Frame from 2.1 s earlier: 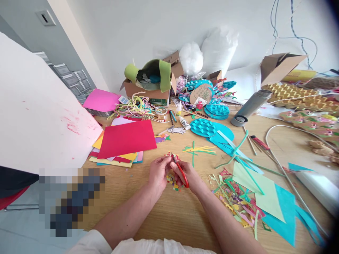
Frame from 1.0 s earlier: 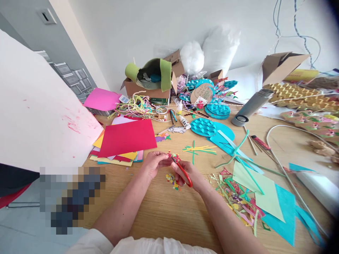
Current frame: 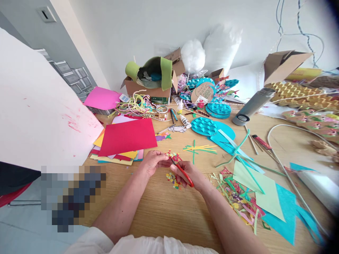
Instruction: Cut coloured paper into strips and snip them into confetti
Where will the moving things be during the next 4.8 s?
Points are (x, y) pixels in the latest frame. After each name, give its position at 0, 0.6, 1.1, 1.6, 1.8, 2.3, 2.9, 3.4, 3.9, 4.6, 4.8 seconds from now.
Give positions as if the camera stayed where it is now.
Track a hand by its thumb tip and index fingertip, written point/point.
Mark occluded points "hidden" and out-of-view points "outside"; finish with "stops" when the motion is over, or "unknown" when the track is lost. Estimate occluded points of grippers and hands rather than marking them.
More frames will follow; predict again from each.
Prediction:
small red paper strip: (169, 159) (170, 160) (170, 159) (170, 159) (171, 156) (171, 156) (171, 157) (171, 157) (170, 156) (155, 157) (151, 167)
left hand: (170, 158)/(169, 158) (170, 158)/(170, 158) (170, 157)/(171, 158) (170, 157)/(170, 158) (171, 156)/(171, 156) (172, 155)/(172, 155) (172, 156)/(171, 156) (172, 156)/(171, 156) (171, 156)/(170, 156) (155, 157)/(156, 157) (150, 167)/(150, 168)
right hand: (169, 167)/(177, 174) (168, 167)/(178, 174) (168, 168)/(179, 174) (169, 168)/(179, 173) (170, 164)/(178, 172) (171, 161)/(175, 171) (168, 164)/(175, 172) (167, 164)/(175, 171) (168, 164)/(176, 171) (181, 154)/(178, 165) (180, 153)/(179, 165)

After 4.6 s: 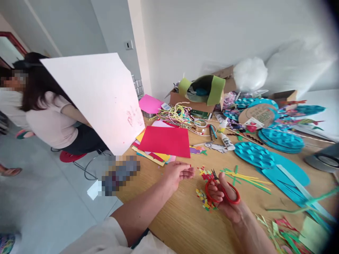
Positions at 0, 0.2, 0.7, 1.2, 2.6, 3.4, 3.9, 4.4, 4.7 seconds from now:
red-handled scissors: (221, 190) (222, 191) (223, 186) (246, 191) (288, 218) (269, 210) (261, 206) (259, 206) (257, 205)
small red paper strip: (190, 167) (184, 174) hidden hidden hidden hidden hidden hidden hidden
left hand: (191, 166)/(191, 167) (184, 174)/(184, 175) (188, 190)/(185, 189) (202, 190)/(197, 188) (235, 225)/(249, 236) (196, 185)/(211, 185) (206, 187)/(218, 184) (213, 192)/(217, 188) (216, 191)/(217, 182)
right hand: (222, 173)/(215, 185) (220, 173)/(215, 185) (218, 166)/(220, 186) (233, 179)/(235, 195) (272, 198)/(256, 201) unknown

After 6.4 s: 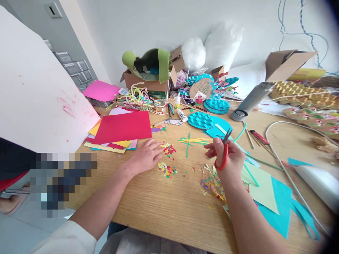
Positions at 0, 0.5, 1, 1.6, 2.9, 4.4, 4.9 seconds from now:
red-handled scissors: (224, 150) (228, 153) (258, 155) outside (216, 188) (195, 213) (176, 207)
large red paper sheet: (124, 127) (124, 127) (124, 127) (124, 127) (124, 127) (124, 120) (109, 102)
left hand: (160, 155)/(167, 151) (172, 160)/(175, 151) (171, 162)/(176, 150) (157, 144)/(157, 136) (108, 129)/(109, 124) (118, 125)/(119, 115) (99, 114)/(102, 100)
right hand: (214, 138)/(213, 148) (212, 139)/(212, 148) (240, 135)/(233, 145) outside/(328, 188) (199, 165)/(204, 165) (196, 198)/(200, 194) unknown

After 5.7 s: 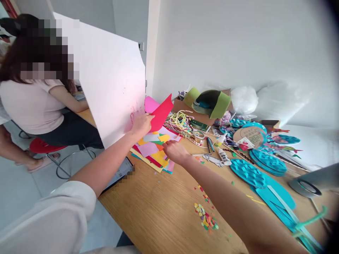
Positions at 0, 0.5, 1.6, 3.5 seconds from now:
large red paper sheet: (160, 114) (159, 112) (149, 137) (176, 157)
green paper piece: (159, 143) (161, 135) (186, 141) (182, 186)
left hand: (148, 120)/(155, 116) (147, 116)/(154, 112) (165, 149)/(167, 149) (182, 190)/(181, 188)
right hand: (166, 150)/(167, 150) (160, 146)/(160, 149) (197, 144)/(198, 144) outside

